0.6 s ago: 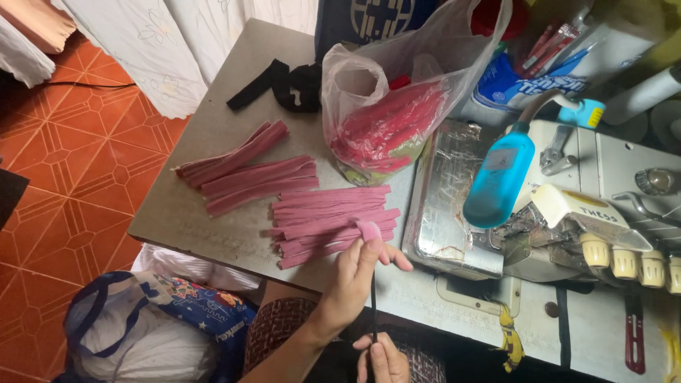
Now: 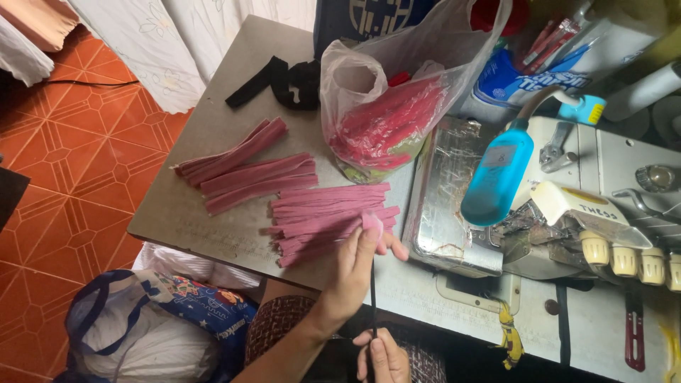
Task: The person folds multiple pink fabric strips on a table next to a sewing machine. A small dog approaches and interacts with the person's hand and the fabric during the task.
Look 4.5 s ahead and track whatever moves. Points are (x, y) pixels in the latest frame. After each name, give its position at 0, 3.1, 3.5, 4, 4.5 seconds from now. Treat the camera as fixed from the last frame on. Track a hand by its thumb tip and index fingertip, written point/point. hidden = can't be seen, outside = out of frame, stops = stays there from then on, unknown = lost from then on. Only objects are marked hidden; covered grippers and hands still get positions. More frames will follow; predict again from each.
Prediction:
thin black turning rod: (373, 298) hidden hidden (425, 308) (434, 307)
pink fabric strip: (371, 224) (355, 263) (384, 295) (375, 312) (366, 328)
left hand: (372, 226)/(400, 248) (351, 233)/(372, 235) (383, 274)/(400, 273) (310, 239)/(329, 240) (338, 342)/(350, 344)

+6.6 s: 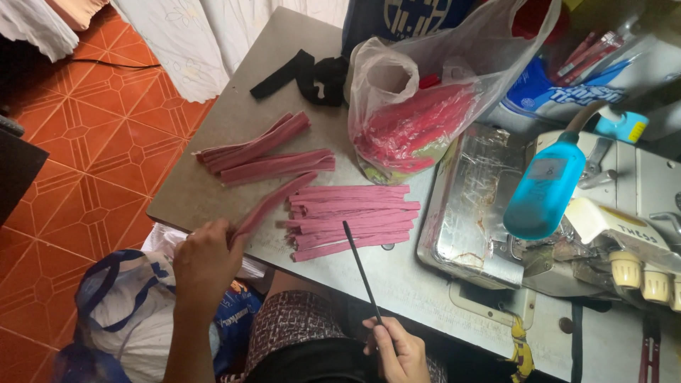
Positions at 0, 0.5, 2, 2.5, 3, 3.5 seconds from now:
thin black turning rod: (364, 279) (373, 272) (371, 278) (370, 292) (373, 297) (375, 301)
pink fabric strip: (268, 204) (350, 189) (353, 191) (379, 216) (398, 227) (403, 232)
left hand: (246, 237)/(234, 237) (360, 206)/(362, 206) (360, 214)/(355, 207) (382, 237)/(374, 243) (381, 237)/(387, 243) (397, 251)/(405, 257)
right hand: (378, 326)/(364, 325) (387, 330)/(368, 320) (384, 335)/(365, 328) (379, 342)/(363, 337) unknown

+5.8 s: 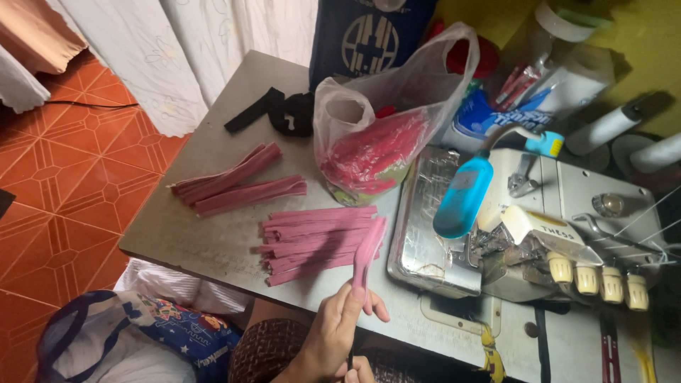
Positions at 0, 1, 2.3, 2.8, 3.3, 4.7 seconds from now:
thin black turning rod: (350, 356) (355, 351) (313, 334) (417, 283) (490, 313) (463, 270)
pink fabric strip: (366, 255) (362, 269) (246, 248) (353, 324) (346, 350) (320, 263)
left hand: (357, 290)/(368, 316) (359, 313)/(381, 308) (253, 252)/(259, 248) (353, 327)/(364, 309) (304, 375)/(281, 382) (248, 263)/(254, 249)
right hand: (354, 368)/(338, 376) (355, 362)/(337, 374) (340, 379)/outside (349, 341)/(362, 324) (403, 339)/(404, 340) (401, 269)/(399, 271)

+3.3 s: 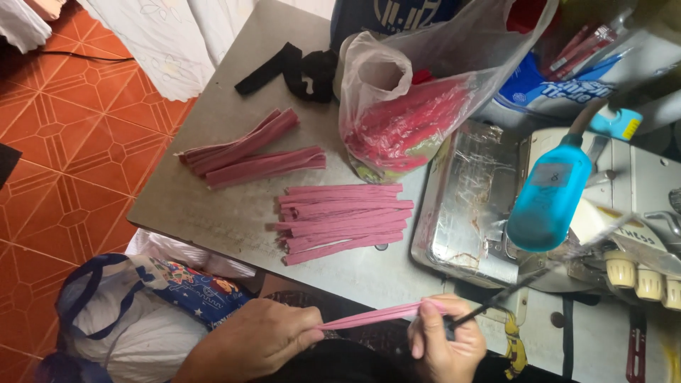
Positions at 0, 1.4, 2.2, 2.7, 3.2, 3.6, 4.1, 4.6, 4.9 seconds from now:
thin black turning rod: (521, 285) (498, 239) (458, 286) (407, 285) (377, 279) (368, 273) (369, 273) (372, 286) (370, 283)
pink fabric strip: (372, 316) (347, 225) (362, 192) (362, 192) (362, 192) hidden hidden hidden hidden
pink fabric strip: hidden (273, 167) (273, 167) (283, 156) (341, 192) (365, 185) (376, 196) (384, 213) (392, 218)
left hand: (321, 336)/(298, 341) (264, 222)/(269, 208) (257, 174)/(252, 158) (245, 160)/(231, 164) (331, 192)/(345, 194) (367, 201)/(369, 188) (373, 214)/(375, 203) (384, 234)/(384, 226) (382, 240)/(380, 237)
right hand: (424, 306)/(426, 307) (428, 235)/(426, 238) (392, 307)/(398, 290) (377, 321)/(370, 314) (376, 329)/(363, 311) (375, 324)/(357, 320) (375, 325)/(358, 321) (374, 327)/(359, 329) (373, 328)/(358, 328)

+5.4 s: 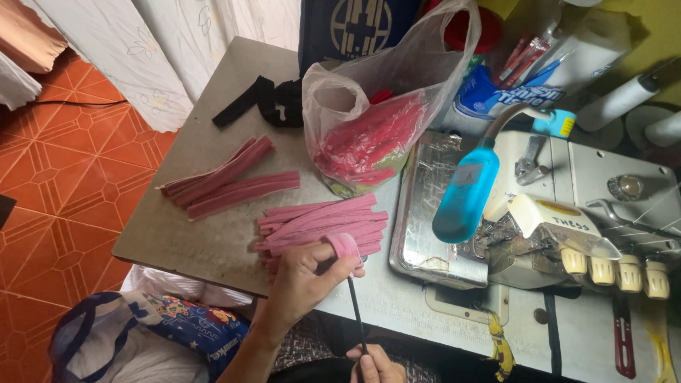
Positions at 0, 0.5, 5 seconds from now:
thin black turning rod: (356, 314) (360, 308) (357, 351)
pink fabric strip: (344, 247) (363, 240) (352, 273)
left hand: (359, 261)/(363, 270) (359, 247)/(377, 243) (351, 265)/(368, 240)
right hand: (363, 353)/(349, 356) (361, 357)/(343, 361) (353, 356)/(340, 378)

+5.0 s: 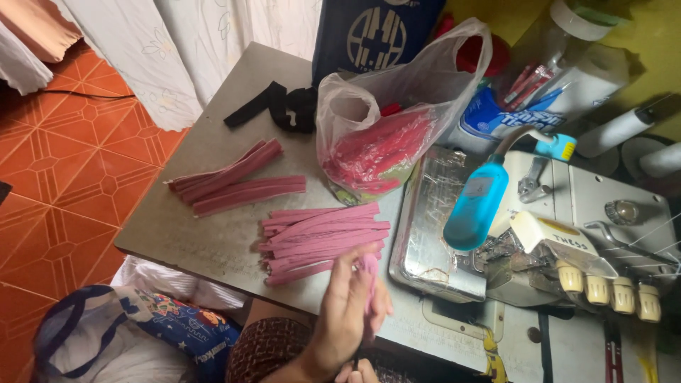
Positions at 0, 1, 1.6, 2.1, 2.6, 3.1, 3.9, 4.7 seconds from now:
thin black turning rod: (356, 360) hidden (392, 303) (447, 335) (445, 295) (441, 293) (394, 306) (336, 306)
pink fabric strip: (368, 279) (349, 294) (358, 355) (389, 337) (350, 319) (356, 239) stops
pink fabric strip: hidden hidden (256, 202) (256, 202) (256, 202) (256, 202) (261, 199) (317, 219)
left hand: (366, 272)/(383, 248) (347, 281)/(361, 294) (348, 371)/(365, 324) (261, 338)/(259, 348) (294, 316)/(301, 316) (303, 234)/(304, 226) (233, 211)/(230, 206) (321, 228)/(328, 222)
right hand: (353, 365)/outside (354, 369)/(335, 376) (358, 352)/(354, 360) (420, 329)/(403, 333) (397, 320)/(387, 325) (405, 328)/(401, 312) (377, 349)/(364, 336) (358, 358)/(337, 353)

